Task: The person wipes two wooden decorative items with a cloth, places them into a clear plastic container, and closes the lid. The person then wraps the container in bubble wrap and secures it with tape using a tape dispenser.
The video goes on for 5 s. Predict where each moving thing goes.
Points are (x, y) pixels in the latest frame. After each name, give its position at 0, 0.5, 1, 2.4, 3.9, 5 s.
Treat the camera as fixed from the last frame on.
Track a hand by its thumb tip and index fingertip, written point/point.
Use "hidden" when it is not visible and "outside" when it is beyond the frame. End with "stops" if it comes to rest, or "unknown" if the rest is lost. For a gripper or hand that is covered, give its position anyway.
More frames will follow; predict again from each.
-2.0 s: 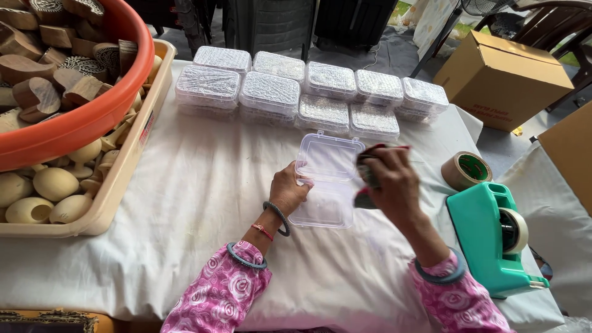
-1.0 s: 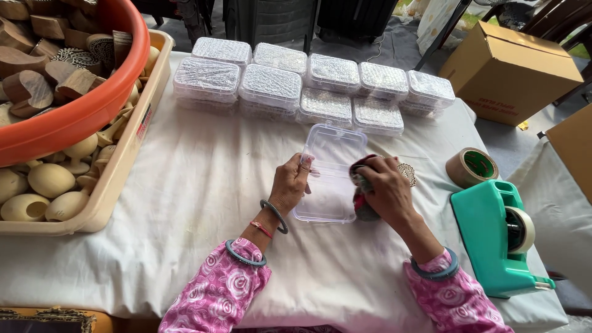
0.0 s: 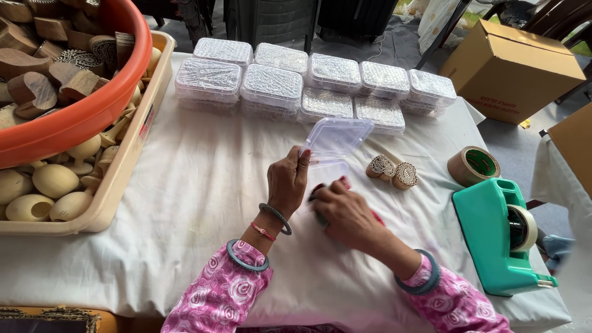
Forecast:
red and green cloth: (331, 203) (353, 208) (318, 244) (386, 246) stops
heart-shaped carved wooden block: (380, 168) (380, 168) (380, 168) (380, 168) (316, 177) (313, 179)
left hand: (306, 150)/(308, 157) (319, 157)/(317, 158) (299, 153)/(304, 155) (323, 201)/(306, 156) (314, 206)/(310, 155) (311, 210)/(305, 156)
right hand: (329, 224)/(314, 209) (340, 203)/(334, 191) (309, 230)/(299, 207) (352, 194)/(356, 180) (318, 187)/(314, 161) (320, 190)/(312, 169)

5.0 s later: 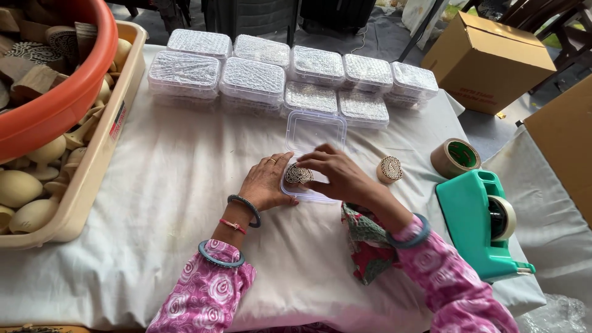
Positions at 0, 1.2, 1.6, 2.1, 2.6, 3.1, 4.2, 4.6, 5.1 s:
heart-shaped carved wooden block: (298, 176) (328, 174) stops
oval carved wooden block: (389, 169) (389, 169) (388, 171) (311, 172) (302, 173) stops
left hand: (297, 207)/(290, 152) (297, 205)/(290, 153) (296, 203)/(290, 152) (298, 204)/(290, 151) (299, 204)/(293, 151) (300, 198)/(292, 148) (302, 193)/(297, 156) stops
right hand: (305, 186)/(297, 165) (362, 166)/(361, 142) (383, 183)/(383, 156) (307, 189)/(304, 155) (308, 191)/(303, 165) (351, 161)/(354, 151) (344, 173)/(339, 166) (342, 173)/(339, 166) (338, 174)/(336, 173)

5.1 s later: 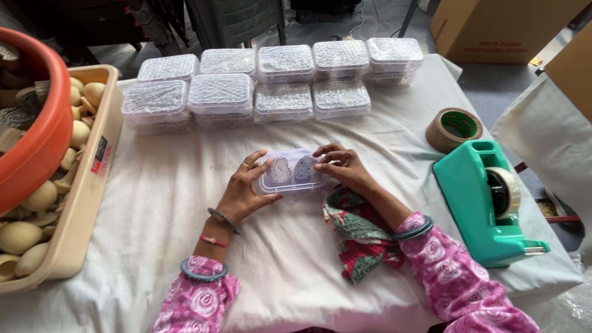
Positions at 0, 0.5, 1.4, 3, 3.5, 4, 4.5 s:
bubble wrap sheet: hidden hidden hidden (580, 313) outside outside (359, 255)
left hand: (282, 198)/(274, 160) (280, 198)/(270, 156) (276, 208)/(274, 164) unknown
right hand: (317, 168)/(316, 167) (318, 172)/(318, 173) (313, 172)/(313, 170) (561, 327)/outside outside outside (328, 208)/(338, 147)

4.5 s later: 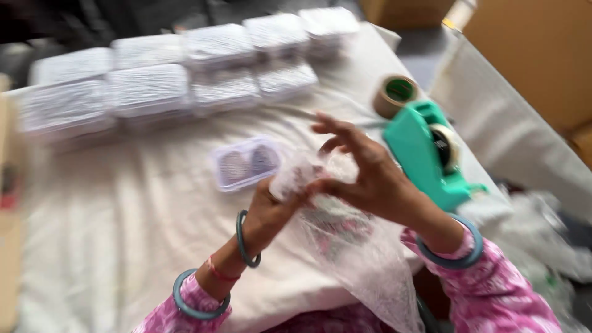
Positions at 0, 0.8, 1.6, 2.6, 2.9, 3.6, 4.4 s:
bubble wrap sheet: (347, 236) (290, 170) (285, 182) (288, 183) (288, 186) (277, 173) (288, 197)
left hand: (310, 195)/(318, 182) (185, 146)/(201, 142) (215, 160)/(217, 153) (207, 161)/(208, 158) (225, 164)/(222, 156) (163, 146)/(170, 151) (253, 146)/(222, 95)
right hand: (310, 194)/(311, 130) (297, 108)/(292, 101) (293, 119)/(288, 119) (262, 147)/(254, 121) (266, 148)/(263, 141) (284, 121)/(281, 108) (270, 116)/(264, 100)

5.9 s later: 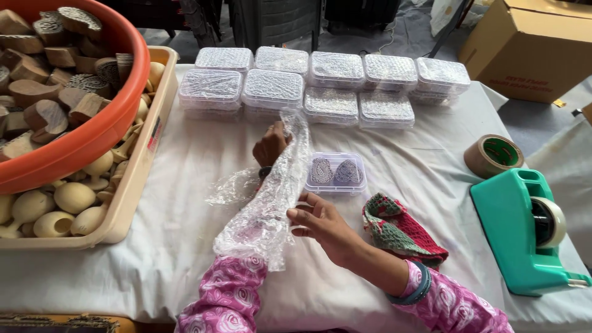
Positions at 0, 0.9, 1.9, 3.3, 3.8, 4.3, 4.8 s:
red and green cloth: (401, 231) (401, 231) (401, 231) (474, 241) (502, 254) stops
bubble wrap sheet: (268, 199) (280, 178) (293, 170) (328, 183) (322, 182) (332, 185) (336, 187)
left hand: (295, 133)/(283, 130) (364, 150)/(359, 123) (341, 115)/(337, 113) (330, 171)/(328, 151) (337, 187)/(327, 144) (338, 204)/(333, 146) (333, 204)/(322, 148)
right hand: (293, 213)/(285, 206) (354, 163)/(349, 162) (396, 147)/(391, 129) (477, 265)/(477, 230) (335, 167)/(339, 138) (366, 214)/(371, 157) (397, 236)/(401, 229)

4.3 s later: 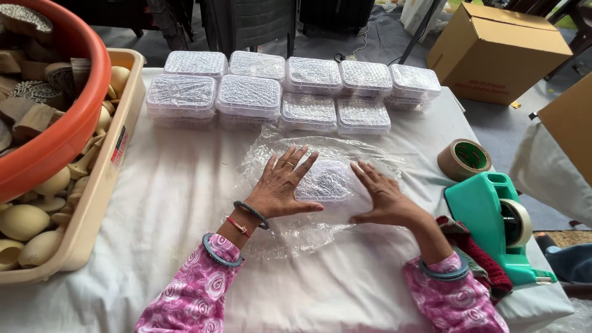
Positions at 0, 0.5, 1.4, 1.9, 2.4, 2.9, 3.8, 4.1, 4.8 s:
bubble wrap sheet: (314, 192) (318, 195) (319, 185) (323, 181) (327, 185) (310, 179) (314, 197) (315, 197) (314, 183)
left hand: (321, 212)/(315, 153) (315, 212)/(304, 154) (304, 210)/(296, 144) (286, 144)/(284, 155) (313, 161)/(278, 123) (282, 168)/(276, 153) (299, 194)/(301, 184) (307, 198)/(309, 181) (313, 194)/(310, 187)
right hand: (348, 221)/(353, 163) (379, 244)/(383, 236) (340, 211)/(340, 154) (374, 160)/(361, 151) (366, 160)/(376, 141) (350, 179)/(354, 175) (358, 185)/(356, 164) (333, 184)/(335, 155) (341, 203)/(340, 197)

